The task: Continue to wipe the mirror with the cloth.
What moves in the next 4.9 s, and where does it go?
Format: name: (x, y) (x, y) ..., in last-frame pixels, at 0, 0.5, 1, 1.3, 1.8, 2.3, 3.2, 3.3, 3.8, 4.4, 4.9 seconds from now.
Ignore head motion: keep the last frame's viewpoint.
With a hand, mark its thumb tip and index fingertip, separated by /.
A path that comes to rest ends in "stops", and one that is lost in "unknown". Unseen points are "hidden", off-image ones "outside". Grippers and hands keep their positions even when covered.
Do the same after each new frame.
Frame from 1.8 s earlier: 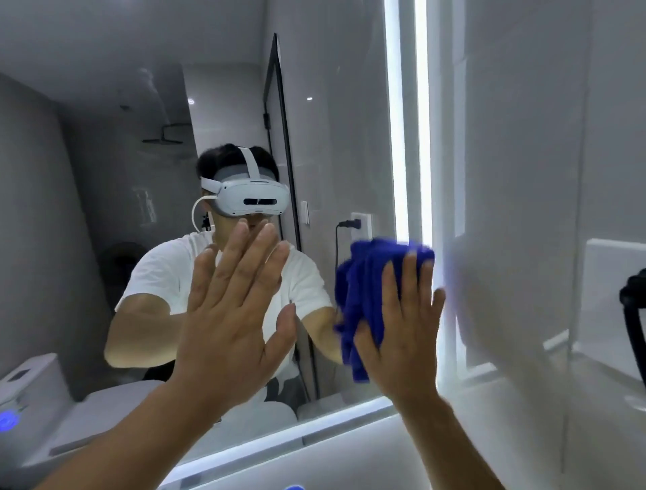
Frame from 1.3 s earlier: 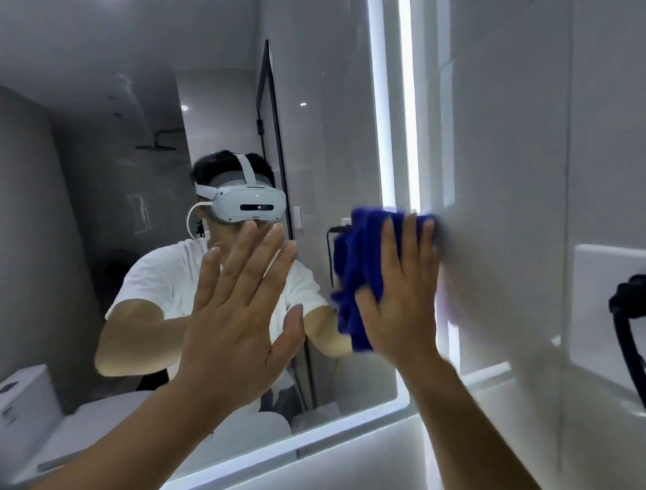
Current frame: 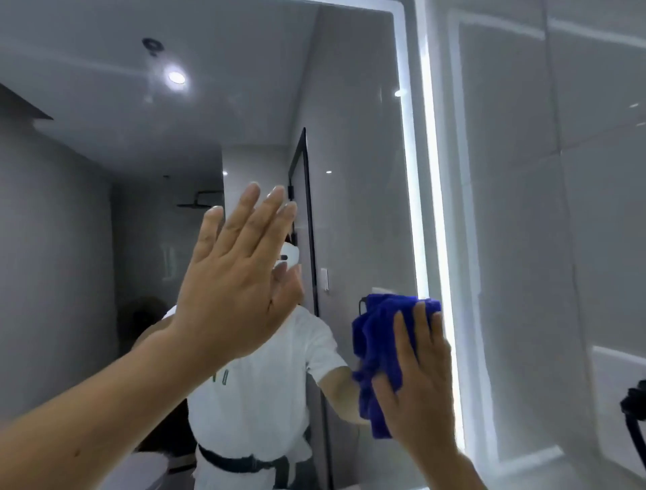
blue cloth: (394, 356) (381, 220) (376, 198) (372, 278) (377, 222) (388, 211) (379, 225) (376, 244) (383, 252) (387, 257) (388, 261)
left hand: (292, 261)/(284, 202) (306, 213)/(296, 151) (300, 211)/(289, 149) (292, 217)/(276, 146) (267, 198)/(256, 125) (280, 222)/(269, 155) (318, 237)/(306, 180) (311, 229)/(296, 175) (311, 217)/(294, 163) (315, 239)/(299, 186) (313, 248)/(298, 196)
right hand: (377, 359)/(397, 311) (365, 225)/(385, 177) (361, 196)/(379, 146) (361, 288)/(372, 238) (364, 217)/(371, 176) (369, 198)/(375, 161) (364, 184)/(366, 166) (363, 211)/(366, 190) (368, 215)/(367, 200) (369, 217)/(371, 196) (367, 224)/(372, 199)

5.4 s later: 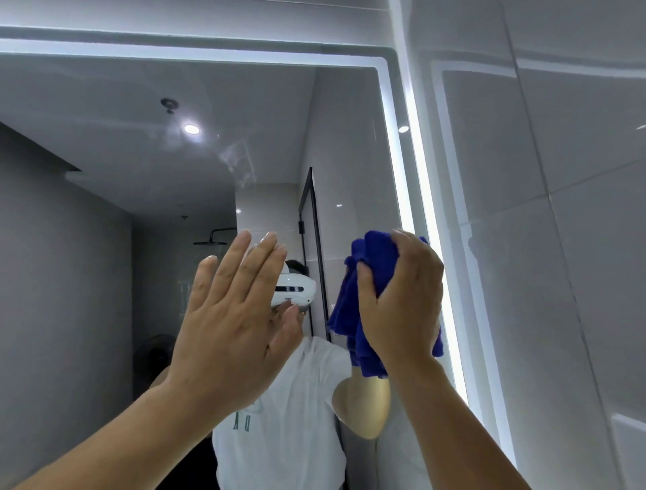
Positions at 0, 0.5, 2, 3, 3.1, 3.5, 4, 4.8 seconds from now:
blue cloth: (382, 301) (346, 311) (372, 115) (279, 95) (262, 120) (339, 108) (349, 99) (320, 137)
left hand: (294, 306)/(281, 253) (276, 280)/(264, 230) (288, 158)/(278, 128) (190, 63)/outside (190, 61)/outside (156, 95)/(142, 23) (170, 89)/(158, 16) (226, 143)/(212, 92)
right hand: (364, 261)/(386, 241) (324, 294)/(334, 260) (367, 77)/(374, 44) (254, 64)/(249, 18) (232, 104)/(214, 60) (332, 73)/(336, 32) (348, 64)/(346, 27) (302, 121)/(289, 80)

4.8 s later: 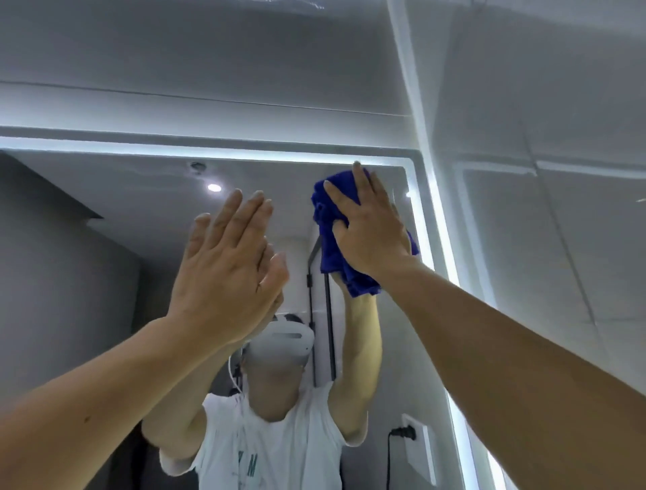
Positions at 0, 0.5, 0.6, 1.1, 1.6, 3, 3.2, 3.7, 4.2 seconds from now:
blue cloth: (355, 230) outside outside (359, 311) outside outside outside outside outside
left hand: (278, 251)/(267, 200) (264, 378)/(253, 306) (265, 417)/(257, 338) (244, 460)/(231, 384) outside/(227, 433) outside outside outside outside
right hand: (339, 216)/(329, 180) outside/(285, 470) outside (345, 292)/(349, 251) outside outside outside outside outside

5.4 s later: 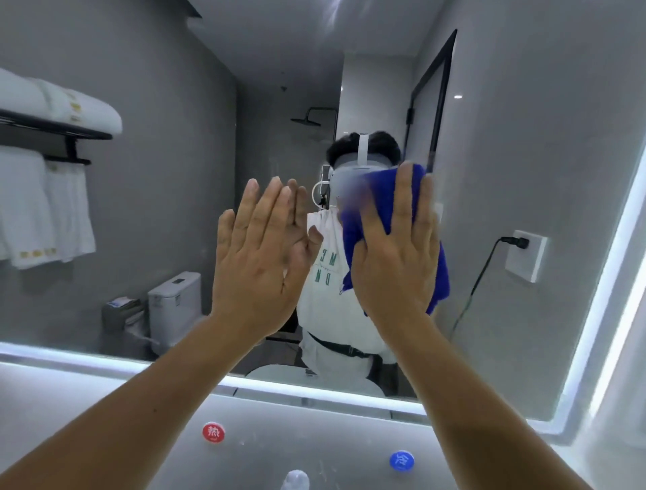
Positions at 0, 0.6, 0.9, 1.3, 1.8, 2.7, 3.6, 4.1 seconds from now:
blue cloth: (394, 234) (471, 262) (429, 216) (454, 279) (391, 248) (405, 269) (464, 209) (379, 164)
left hand: (306, 231)/(284, 189) (323, 237)/(307, 186) (333, 223)/(314, 168) (335, 201)/(318, 145) (324, 154)/(307, 94) (333, 123)/(321, 57) (336, 88)/(324, 8) (334, 18)/outside
right hand: (366, 227)/(375, 182) (447, 254)/(445, 213) (398, 214)/(408, 160) (434, 291)/(416, 249) (360, 258)/(353, 209) (382, 285)/(373, 237) (441, 201)/(449, 147) (340, 172)/(332, 113)

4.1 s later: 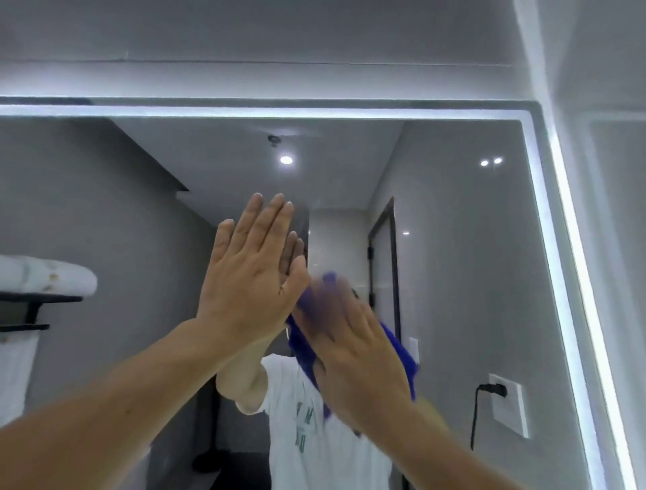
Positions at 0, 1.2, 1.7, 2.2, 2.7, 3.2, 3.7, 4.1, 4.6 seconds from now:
blue cloth: (349, 346) (413, 196) (319, 218) (322, 142) (267, 177) (265, 146) (268, 176) (260, 134) (255, 235)
left hand: (300, 255)/(286, 199) (248, 205)/(247, 145) (254, 170)/(241, 124) (213, 172)/(203, 122) (266, 161)/(268, 147) (293, 146)/(262, 102) (300, 172)/(282, 142) (289, 112)/(276, 68) (290, 253)/(303, 219)
right hand: (313, 353)/(303, 305) (405, 172)/(409, 132) (290, 220)/(274, 186) (301, 112)/(302, 80) (259, 122)/(254, 136) (320, 121)/(309, 111) (342, 145)/(347, 112) (346, 156)/(343, 133) (347, 167)/(340, 144)

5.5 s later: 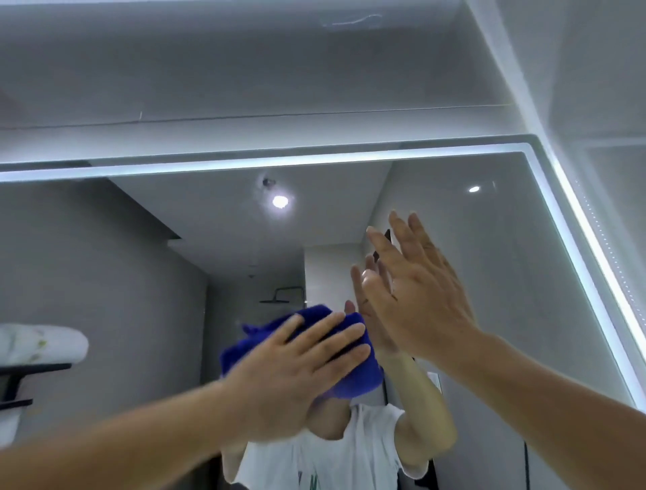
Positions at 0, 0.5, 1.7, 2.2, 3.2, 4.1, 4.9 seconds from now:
blue cloth: (305, 356) (298, 264) (382, 461) (307, 238) (357, 336) (379, 393) (392, 366)
left hand: (328, 402)/(355, 349) (332, 259)/(322, 215) outside (341, 231)/(323, 193) (402, 364)/(403, 312) (430, 419)/(420, 359) (434, 374)/(416, 320)
right hand: (370, 267)/(369, 220) (412, 251)/(407, 200) (471, 318)/(464, 275) (471, 324)/(454, 277) (474, 327)/(466, 281) (506, 413)/(491, 357) (513, 417)/(506, 362)

